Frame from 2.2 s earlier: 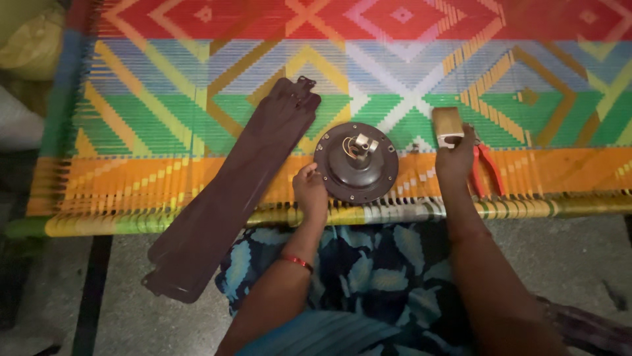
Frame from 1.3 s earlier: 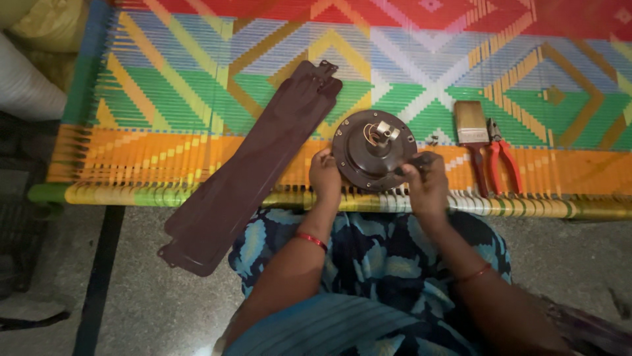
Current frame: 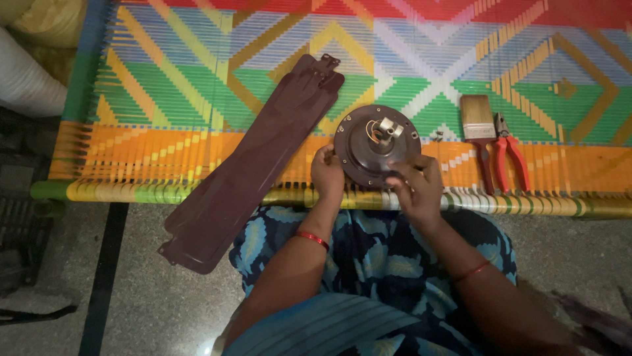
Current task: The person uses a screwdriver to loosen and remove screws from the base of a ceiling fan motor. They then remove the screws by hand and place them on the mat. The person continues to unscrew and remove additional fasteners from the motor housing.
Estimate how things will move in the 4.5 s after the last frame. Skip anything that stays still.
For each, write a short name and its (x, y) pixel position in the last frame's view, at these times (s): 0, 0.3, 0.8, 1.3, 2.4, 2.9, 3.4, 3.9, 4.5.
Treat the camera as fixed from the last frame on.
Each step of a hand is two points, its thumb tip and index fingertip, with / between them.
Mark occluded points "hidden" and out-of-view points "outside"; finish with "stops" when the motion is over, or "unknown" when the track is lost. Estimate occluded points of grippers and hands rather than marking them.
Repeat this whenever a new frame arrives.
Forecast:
left hand: (336, 155)/(332, 147) (336, 156)/(331, 146) (335, 156)/(331, 146) (333, 157)/(331, 147) (332, 159)/(329, 147) (333, 159)/(330, 149) (332, 159)/(329, 148) (349, 162)/(340, 139) (350, 162)/(341, 139)
right hand: (389, 179)/(393, 163) (401, 170)/(399, 154) (404, 171)/(401, 163) (399, 173)/(401, 167) (397, 174)/(395, 164) (403, 169)/(395, 158) (395, 171)/(396, 164) (392, 174)/(395, 162) (404, 181)/(389, 165)

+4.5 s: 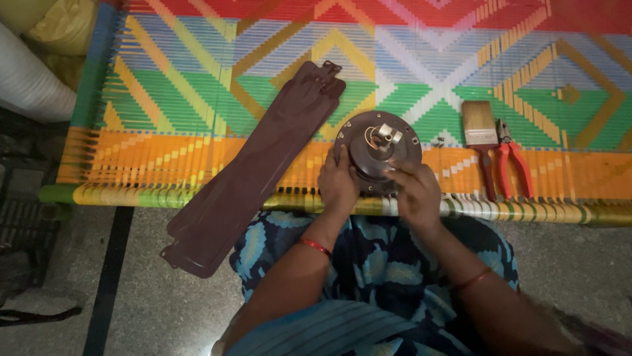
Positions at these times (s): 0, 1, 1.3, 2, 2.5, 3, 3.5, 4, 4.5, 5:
right hand: (405, 186)/(390, 170) (403, 175)/(396, 165) (397, 176)/(402, 167) (393, 177)/(400, 163) (405, 171)/(404, 159) (406, 174)/(404, 163) (395, 179)/(401, 174) (393, 181)/(396, 174) (389, 186)/(393, 176) (396, 179)/(394, 171)

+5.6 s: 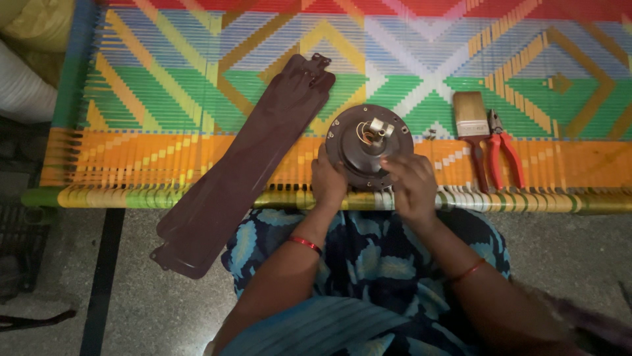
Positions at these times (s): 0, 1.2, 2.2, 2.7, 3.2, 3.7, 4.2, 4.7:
black-handled screwdriver: (382, 172) (378, 172) (375, 172) (376, 170) (393, 164) (391, 168) (385, 171) (443, 143)
small metal screw: (368, 183) hidden hidden hidden hidden (377, 171) (377, 168) (433, 137)
left hand: (339, 163)/(322, 143) (365, 187)/(371, 182) (370, 186)/(365, 179) (367, 186)/(376, 178) (368, 186)/(369, 180) (368, 171)/(365, 167) (367, 165)/(366, 167) (326, 148)/(319, 138)
right hand: (395, 173)/(385, 161) (397, 174)/(387, 163) (386, 174)/(380, 165) (387, 169)/(381, 157) (400, 162)/(398, 144) (383, 169)/(384, 161) (373, 173)/(381, 167) (429, 143)/(434, 140)

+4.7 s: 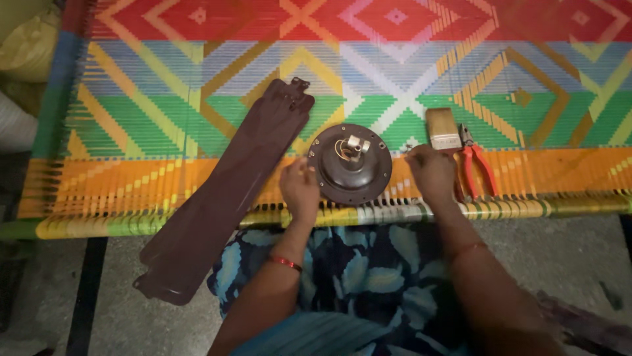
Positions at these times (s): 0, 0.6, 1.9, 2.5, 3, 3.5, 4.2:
black-handled screwdriver: (420, 159) hidden (414, 157) (374, 182) (373, 184) (369, 189) (365, 190)
left hand: (311, 168)/(303, 159) (315, 178)/(307, 161) (319, 189)/(321, 194) (326, 184)/(320, 182) (327, 180)/(317, 177) stops
right hand: (407, 159)/(412, 156) (417, 157)/(419, 152) (403, 157)/(409, 143) (367, 184)/(367, 172) (367, 187)/(363, 172) (362, 196)/(350, 174) (359, 195)/(361, 180)

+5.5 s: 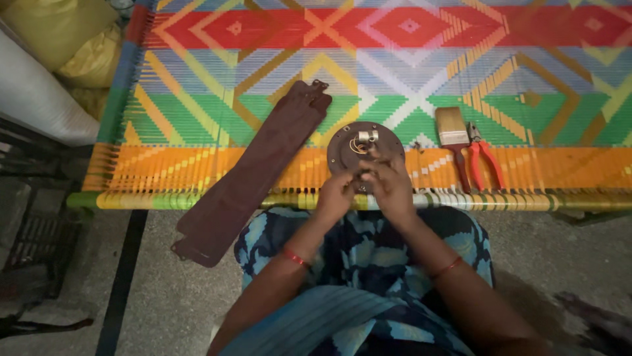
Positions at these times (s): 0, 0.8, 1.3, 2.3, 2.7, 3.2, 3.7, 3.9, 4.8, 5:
right hand: (367, 175)/(364, 163) (364, 172)/(365, 168) (368, 172)/(368, 167) (354, 183)/(357, 164) (366, 168)/(361, 158) (361, 178)/(364, 164) (371, 171)/(365, 162) (372, 171)/(362, 161) (369, 173)/(367, 162) (359, 180)/(362, 167)

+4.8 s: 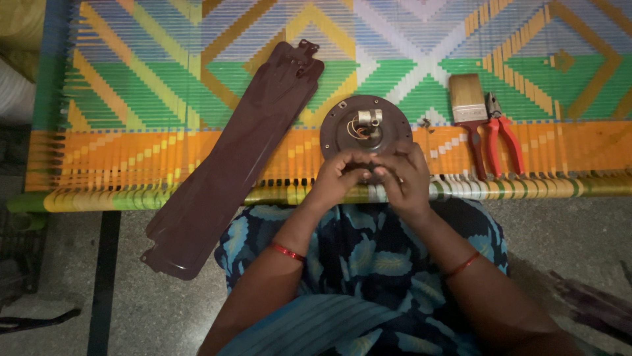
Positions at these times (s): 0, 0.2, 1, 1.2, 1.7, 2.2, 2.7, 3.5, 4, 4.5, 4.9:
black-handled screwdriver: (369, 167) (363, 170) (370, 167) (368, 164) (359, 157) (349, 158) (348, 154) (344, 161) (333, 155) (330, 153) (326, 151)
left hand: (366, 174)/(369, 160) (370, 176)/(372, 163) (365, 175)/(372, 158) (364, 173)/(364, 163) (367, 171)/(359, 152) (367, 170)/(357, 162) (354, 154)/(361, 148) (365, 161)/(342, 161) (345, 145)/(331, 153) (342, 142)/(327, 155) (337, 140)/(329, 149)
right hand: (379, 168)/(377, 156) (367, 176)/(370, 162) (392, 168)/(377, 154) (391, 169)/(369, 149) (388, 155)/(380, 145) (383, 173)/(382, 167) (373, 181)/(370, 172) (392, 164)/(389, 157) (370, 176)/(368, 163) (366, 181)/(363, 174) (370, 182)/(365, 176)

